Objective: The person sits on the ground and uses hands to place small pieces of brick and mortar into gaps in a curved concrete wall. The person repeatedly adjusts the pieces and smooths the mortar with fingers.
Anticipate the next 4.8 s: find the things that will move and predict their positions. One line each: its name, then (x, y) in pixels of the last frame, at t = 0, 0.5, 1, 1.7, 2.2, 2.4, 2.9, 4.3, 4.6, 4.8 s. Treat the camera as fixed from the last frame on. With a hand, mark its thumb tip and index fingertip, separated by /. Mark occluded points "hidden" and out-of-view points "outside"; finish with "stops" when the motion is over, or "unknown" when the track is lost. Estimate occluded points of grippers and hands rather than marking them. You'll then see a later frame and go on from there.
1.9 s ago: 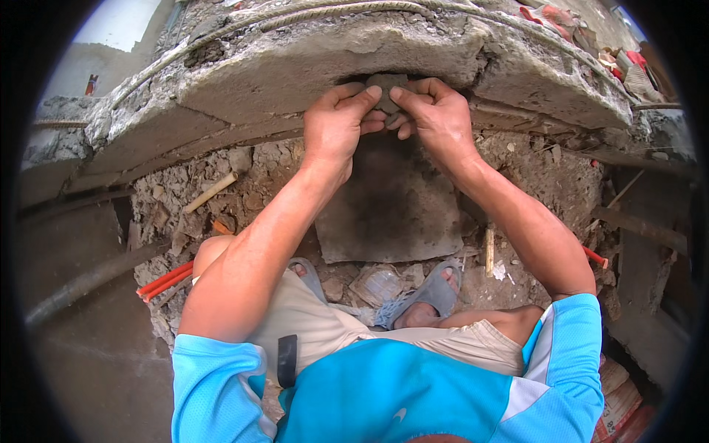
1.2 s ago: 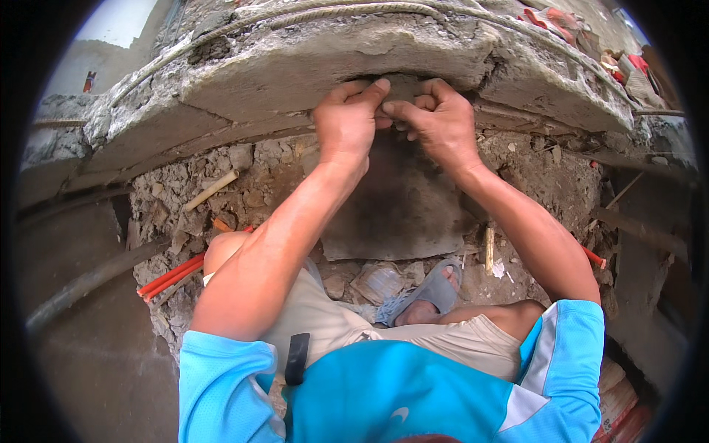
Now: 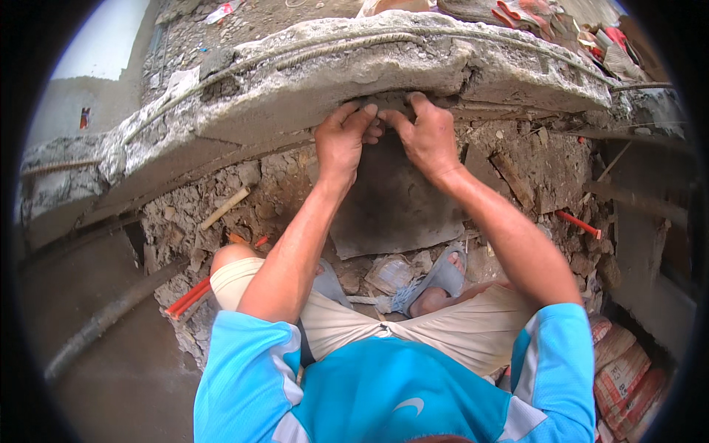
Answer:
orange brick-like box: hidden (415, 106) (407, 109) (396, 112) (394, 118) (392, 114) (399, 107) (387, 117) stops
left hand: (371, 108)/(372, 109) (364, 109)/(370, 121) (368, 115)/(365, 110) (362, 116)/(357, 118) (378, 105)/(370, 120) (371, 101)/(367, 116) (358, 105)/(362, 117) (365, 101)/(367, 123) (358, 100)/(360, 117) (359, 98)/(361, 114)
right hand: (385, 113)/(404, 111) (383, 113)/(397, 113) (384, 109)/(399, 106) (393, 107)/(412, 108) (407, 100)/(421, 110) (404, 94)/(420, 104) (371, 108)/(409, 109) (385, 105)/(414, 112) (392, 97)/(415, 110) (393, 97)/(418, 109)

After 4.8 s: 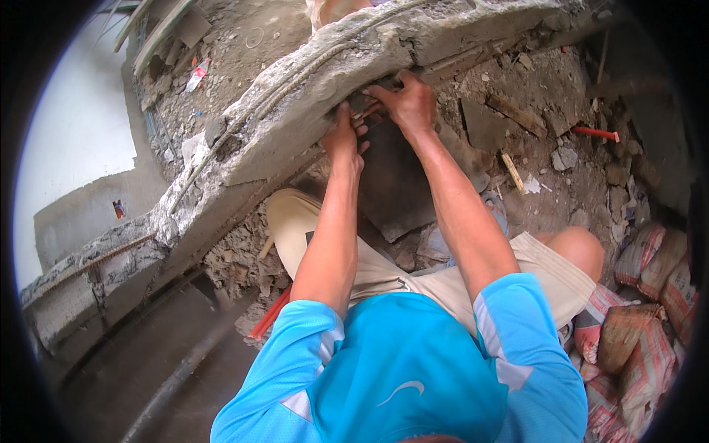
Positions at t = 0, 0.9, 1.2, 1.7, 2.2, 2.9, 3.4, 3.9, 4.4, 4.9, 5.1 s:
orange brick-like box: (370, 106) (377, 104) (381, 101) (369, 106) (383, 99) (378, 101) (380, 101) (380, 98) (382, 95) (376, 101) (381, 97)
left hand: (343, 101)/(353, 113) (353, 112)/(362, 113) (364, 105)/(366, 111) (346, 105)/(362, 109) (357, 103)/(367, 105) (351, 106)/(363, 105) (361, 101)/(368, 104) (359, 104)/(367, 106) (361, 101)/(369, 104) (343, 113)/(356, 115) (351, 115)/(371, 112)
right hand: (367, 90)/(394, 89) (368, 103)/(395, 89) (371, 102)/(397, 85) (365, 99)/(394, 90) (372, 97)/(397, 85) (379, 86)/(408, 90) (376, 86)/(403, 87) (381, 92)/(392, 91) (372, 94)/(397, 91) (398, 113)/(402, 86) (386, 100)/(349, 67)

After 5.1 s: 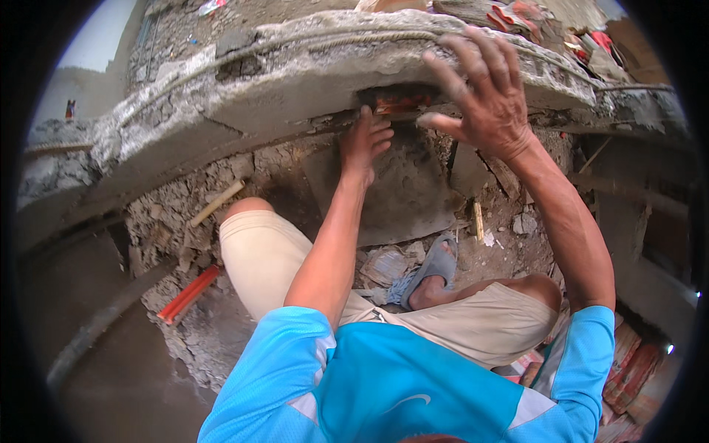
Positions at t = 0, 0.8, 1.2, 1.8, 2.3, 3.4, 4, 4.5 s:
orange brick-like box: (400, 104) (386, 104) (390, 103) (399, 107) (400, 103) (401, 103) (415, 109) (410, 104)
left hand: (365, 107)/(377, 114) (367, 94)/(372, 105) (368, 92)/(376, 104) (346, 107)/(360, 123) (387, 175)/(370, 167) (414, 89)/(461, 51) (415, 84)/(446, 41) (406, 96)/(432, 50)
right hand: (428, 107)/(426, 57) (386, 84)/(411, 35) (397, 87)/(406, 35) (418, 73)/(411, 40) (420, 131)/(407, 101) (414, 91)/(427, 101) (443, 113)/(442, 126) (441, 118)/(436, 127)

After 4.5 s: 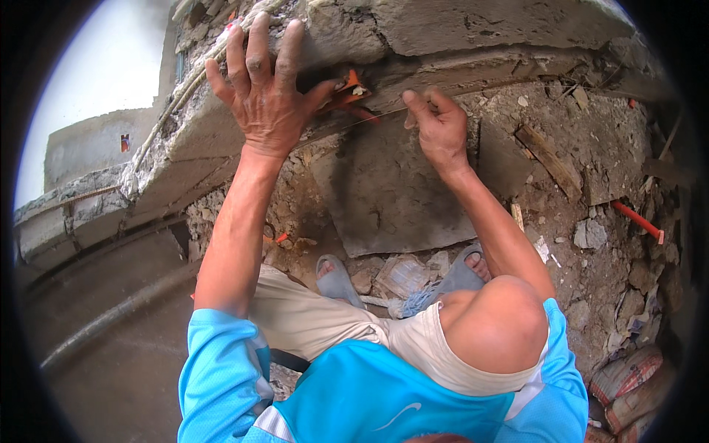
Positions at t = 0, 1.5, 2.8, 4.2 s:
orange brick-like box: (345, 92) (320, 101) (344, 89) (329, 96)
left hand: (341, 83)/(301, 26) (243, 134)/(205, 112) (351, 73)/(342, 87) (327, 204)/(317, 194)
right hand: (402, 95)/(407, 108) (414, 180)/(421, 171) (367, 79)/(369, 73) (362, 70)/(385, 84)

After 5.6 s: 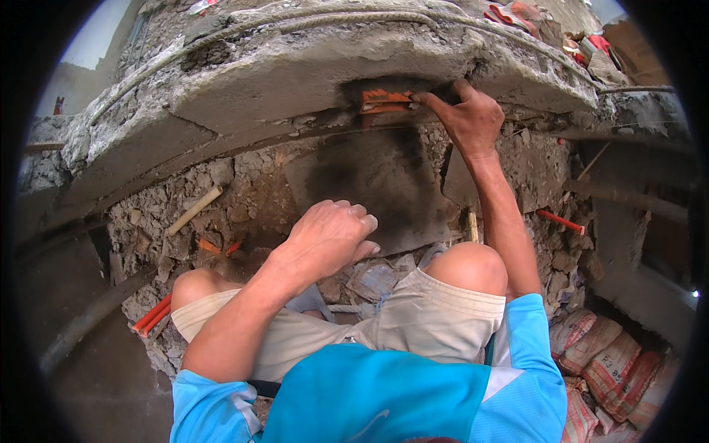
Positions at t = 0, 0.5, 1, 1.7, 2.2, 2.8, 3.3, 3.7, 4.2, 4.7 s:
left hand: (369, 247)/(364, 229) (374, 245)/(369, 229) (363, 246)/(359, 228) (357, 244)/(353, 225) (358, 221)/(347, 206) (362, 152)/(332, 155) (374, 228)/(357, 214) (367, 210)/(350, 200) (336, 159)/(319, 157) (334, 97)/(324, 115)
right hand: (418, 96)/(455, 101) (412, 89)/(443, 101) (409, 86)/(440, 100) (400, 90)/(432, 102) (408, 88)/(432, 102) (448, 123)/(474, 136) (420, 84)/(442, 106) (431, 87)/(441, 99) (414, 122)/(410, 131) (407, 102)/(391, 111)

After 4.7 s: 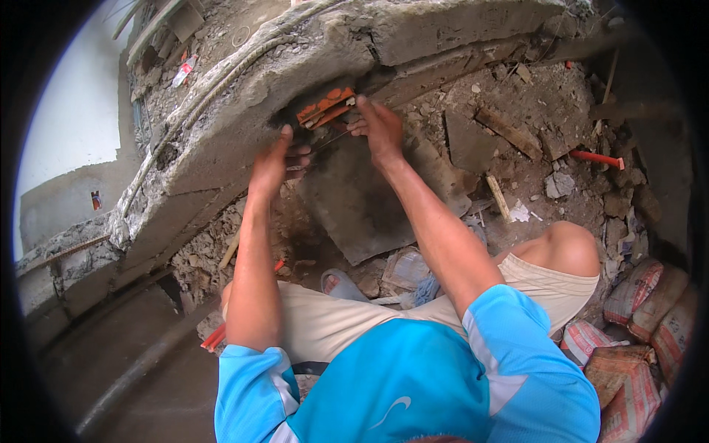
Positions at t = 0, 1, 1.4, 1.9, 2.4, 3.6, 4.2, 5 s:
left hand: (287, 126)/(297, 140) (290, 124)/(308, 141) (290, 120)/(307, 132) (291, 115)/(310, 132) (294, 112)/(311, 128) (296, 116)/(307, 131) (294, 116)/(306, 138) (297, 213)/(291, 207)
right hand: (360, 97)/(354, 110) (352, 92)/(364, 113) (371, 85)/(367, 108) (352, 86)/(378, 108) (353, 85)/(381, 102) (384, 121)/(383, 141) (377, 135)/(382, 144) (343, 132)/(351, 110)

